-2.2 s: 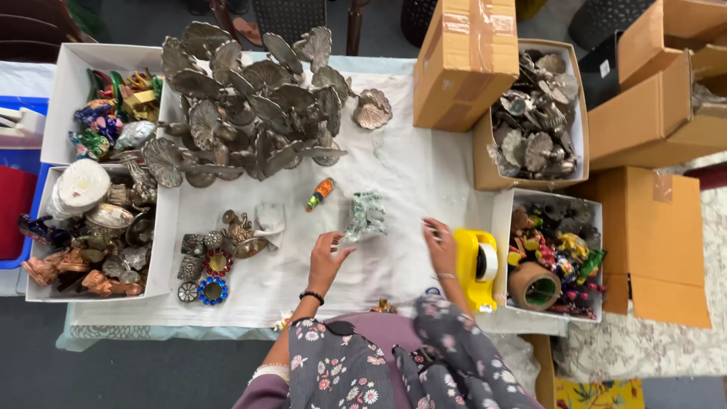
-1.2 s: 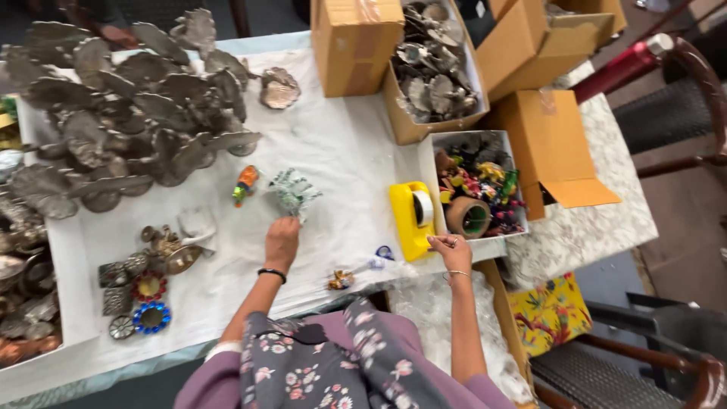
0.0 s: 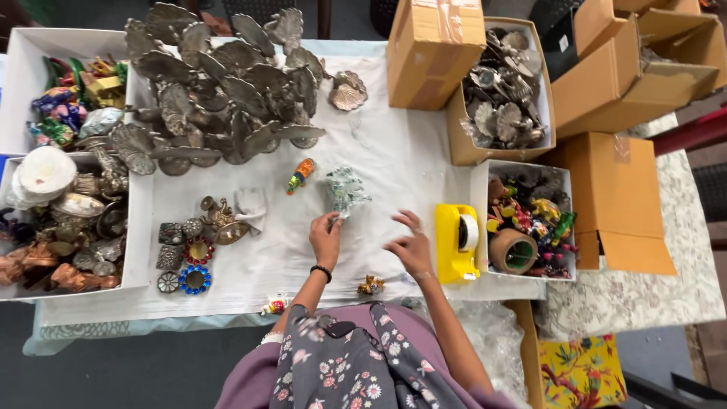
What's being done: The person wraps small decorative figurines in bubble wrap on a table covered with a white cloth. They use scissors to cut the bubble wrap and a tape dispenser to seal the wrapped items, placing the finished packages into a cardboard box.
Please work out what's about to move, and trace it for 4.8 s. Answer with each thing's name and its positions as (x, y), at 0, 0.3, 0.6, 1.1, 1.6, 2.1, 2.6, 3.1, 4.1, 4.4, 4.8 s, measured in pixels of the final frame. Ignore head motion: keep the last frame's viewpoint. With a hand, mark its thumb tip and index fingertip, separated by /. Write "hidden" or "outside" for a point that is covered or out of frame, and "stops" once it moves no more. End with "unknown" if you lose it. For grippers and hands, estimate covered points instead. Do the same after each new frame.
green figurine in bubble wrap: (345, 190) (340, 191) (340, 192) (344, 193) (344, 196) (356, 185) (346, 191) (335, 201) (337, 194) (340, 194) (330, 194)
strip of clear tape: (389, 233) (342, 216) (342, 220) hidden hidden hidden hidden hidden hidden hidden hidden
left hand: (339, 220)/(336, 213) (338, 223)/(335, 216) (337, 226)/(337, 221) (333, 225)/(317, 220) (344, 213)/(341, 209) (358, 201)/(335, 189) (353, 207)/(340, 182) (344, 208)/(335, 183) (343, 208)/(337, 179) (340, 196)/(342, 188) (338, 195)/(335, 184)
right hand: (387, 246)/(392, 222) (344, 224)/(344, 191) (343, 223)/(356, 197) (333, 216)/(348, 195) (371, 192)/(374, 186) (377, 179)/(381, 168) (363, 179)/(362, 172) (338, 203)/(333, 188) (341, 184)/(339, 176) (345, 195)/(335, 173) (347, 196)/(345, 183)

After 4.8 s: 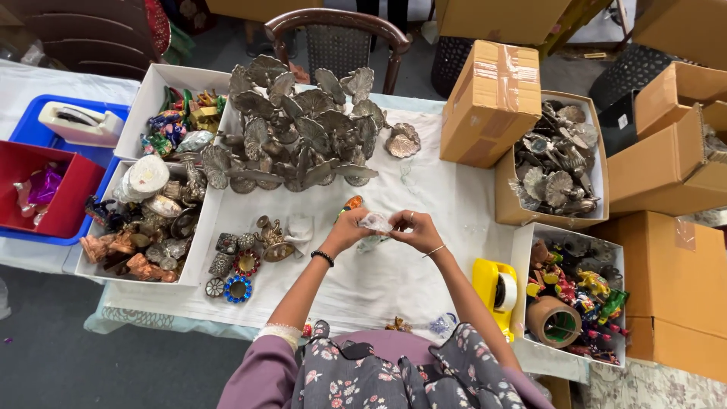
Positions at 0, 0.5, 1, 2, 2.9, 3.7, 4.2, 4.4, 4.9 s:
green figurine in bubble wrap: (374, 229) (381, 228) (388, 223) (377, 231) (380, 221) (383, 223) (380, 224) (375, 222) (373, 222)
strip of clear tape: hidden hidden hidden hidden hidden (510, 317) (506, 321) (504, 339) (498, 346)
left hand: (380, 232)/(379, 221) (379, 223)/(386, 213) (383, 225)/(385, 207) (375, 233)/(382, 210) (382, 228)/(378, 208) (387, 229)/(382, 210) (384, 230)/(379, 211) (380, 228)/(374, 209) (377, 226)/(369, 207)
right hand: (389, 234)/(389, 222) (383, 229)/(383, 217) (393, 220)/(391, 209) (388, 235)/(388, 228) (481, 286)/(482, 277) (514, 320)/(510, 327) (507, 331)/(505, 331) (507, 343)/(505, 344) (499, 346)/(517, 355)

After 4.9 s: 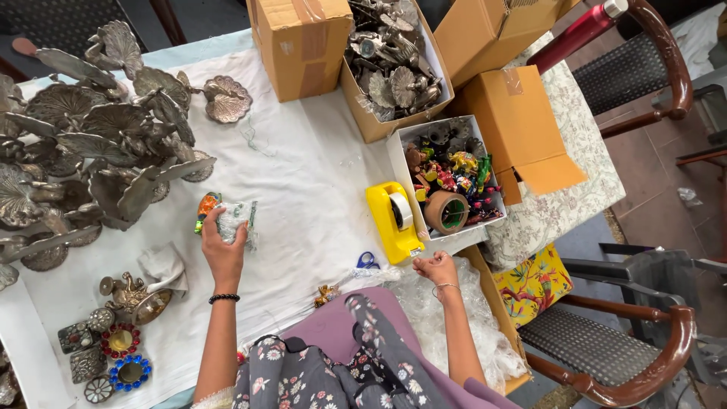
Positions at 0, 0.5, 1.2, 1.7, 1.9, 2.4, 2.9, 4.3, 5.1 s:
green figurine in bubble wrap: (236, 223) (241, 221) (249, 222) (250, 223) (252, 220) (253, 222) (281, 240) (322, 119) (318, 117)
green and orange camel figurine: (207, 209) (207, 209) (207, 209) (207, 209) (207, 209) (207, 209) (207, 209) (207, 209) (220, 219)
strip of clear tape: (416, 257) (362, 243) (262, 219) (252, 217) hidden hidden hidden hidden hidden
left hand: (243, 224)/(221, 209) (247, 226)/(226, 212) (253, 231)/(230, 214) (250, 234)/(224, 214) (253, 236)/(229, 212) (257, 238)/(237, 215) (285, 289)/(304, 276) (303, 124)/(295, 103) (238, 232)/(217, 213)
right hand: (416, 258)/(433, 255) (432, 257)/(440, 254) (269, 227)/(257, 186) (254, 228)/(243, 189) (255, 230)/(249, 191) (282, 220)/(279, 191) (302, 207)/(301, 198) (339, 135)/(335, 116) (321, 199)/(322, 169)

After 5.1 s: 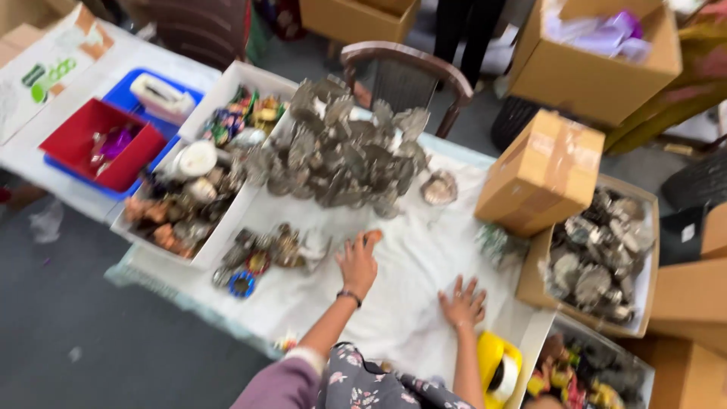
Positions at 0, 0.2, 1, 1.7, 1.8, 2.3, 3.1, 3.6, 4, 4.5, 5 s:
green and orange camel figurine: (370, 237) (385, 244) (387, 265) (372, 263) (372, 263) (372, 263) (372, 263) (372, 263) (372, 265) (438, 281) (438, 281)
clear bubble wrap sheet: hidden hidden hidden outside outside (389, 298) (342, 271) (343, 271) (319, 194) (337, 221) (354, 263)
left hand: (373, 257)/(376, 234) (379, 251)/(379, 237) (376, 299)/(387, 272) outside outside (387, 307)/(397, 319) (384, 311)/(390, 293) (334, 256)/(302, 267) (337, 227)/(338, 215) (366, 275)/(381, 268) (380, 322)/(374, 292)
right hand: (440, 293)/(461, 274) (428, 304)/(451, 285) (508, 408)/(508, 401) outside outside outside (402, 314)/(393, 311) (381, 278)/(377, 267) (372, 277)/(375, 249) (400, 266)/(421, 236) (400, 285)/(385, 263)

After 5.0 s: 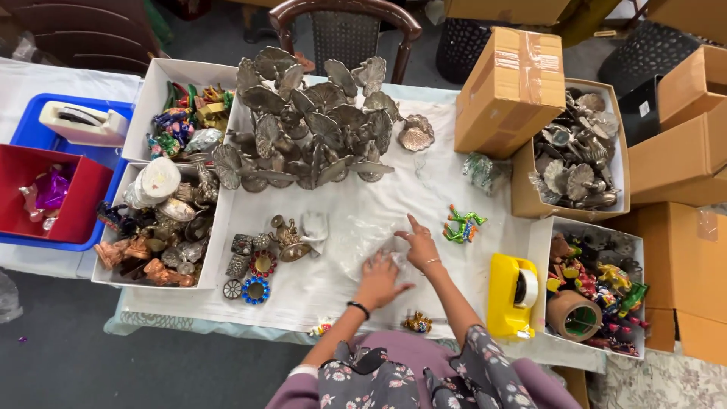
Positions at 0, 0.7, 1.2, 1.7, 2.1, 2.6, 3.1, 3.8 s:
blue-handled scissors: (450, 327) (450, 327) (450, 327) (450, 327) (450, 327) (453, 332) (458, 325) (418, 299)
clear bubble wrap sheet: (366, 244) (385, 259) (386, 190) (385, 225) (370, 240) (364, 240) (364, 248) (361, 250)
left hand: (410, 289)/(393, 265) (367, 248)/(370, 240) (352, 211)/(351, 200) (375, 264)/(376, 257) (383, 272)/(385, 264) (382, 262)/(387, 254) (387, 268)/(396, 255) (381, 281)/(396, 255)
right hand: (415, 250)/(394, 234) (408, 246)/(406, 233) (446, 194)/(440, 188) (438, 224)/(430, 219) (414, 228)/(414, 219) (467, 342)/(461, 327) (477, 333)/(471, 314) (420, 305)/(418, 306)

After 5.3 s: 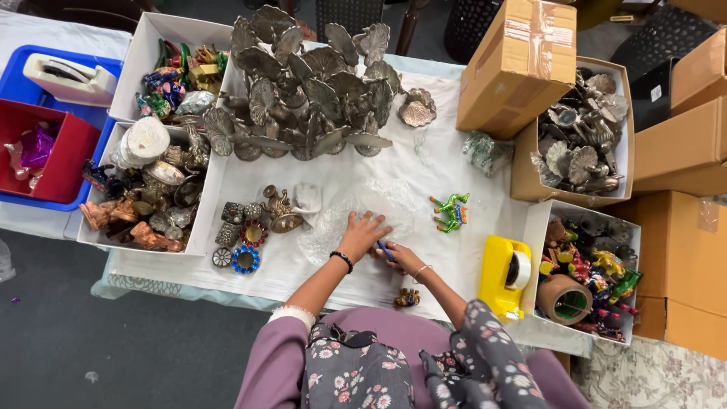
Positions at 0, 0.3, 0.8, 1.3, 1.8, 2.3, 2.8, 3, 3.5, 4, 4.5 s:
blue-handled scissors: (384, 249) (382, 246) (379, 243) (374, 238) (374, 240) (362, 229) (409, 249) (441, 267) (423, 257) (447, 254) (447, 254)
clear bubble wrap sheet: (354, 220) (355, 218) (355, 217) (355, 214) (354, 212) (348, 200) (339, 191) (335, 193) (340, 195) (331, 197) (341, 194)
small bubble wrap piece: hidden hidden hidden hidden hidden hidden hidden hidden hidden (506, 242) (540, 297)
left hand: (373, 250)/(390, 227) (375, 248)/(388, 225) (375, 248)/(387, 222) (374, 254)/(380, 214) (374, 257)/(379, 220) (376, 259)/(380, 225) (383, 248)/(359, 212) (384, 253)/(363, 215) (374, 228)/(367, 213) (372, 223)/(354, 206) (373, 228)/(361, 215)
right hand: (379, 250)/(378, 253) (375, 247)/(374, 251) (376, 244)/(376, 245) (373, 240)/(373, 245) (373, 237)/(373, 241) (368, 237)/(366, 235) (417, 258)/(411, 244) (451, 277)/(448, 256) (422, 256)/(423, 238) (510, 254)/(516, 249) (538, 320)/(539, 307)

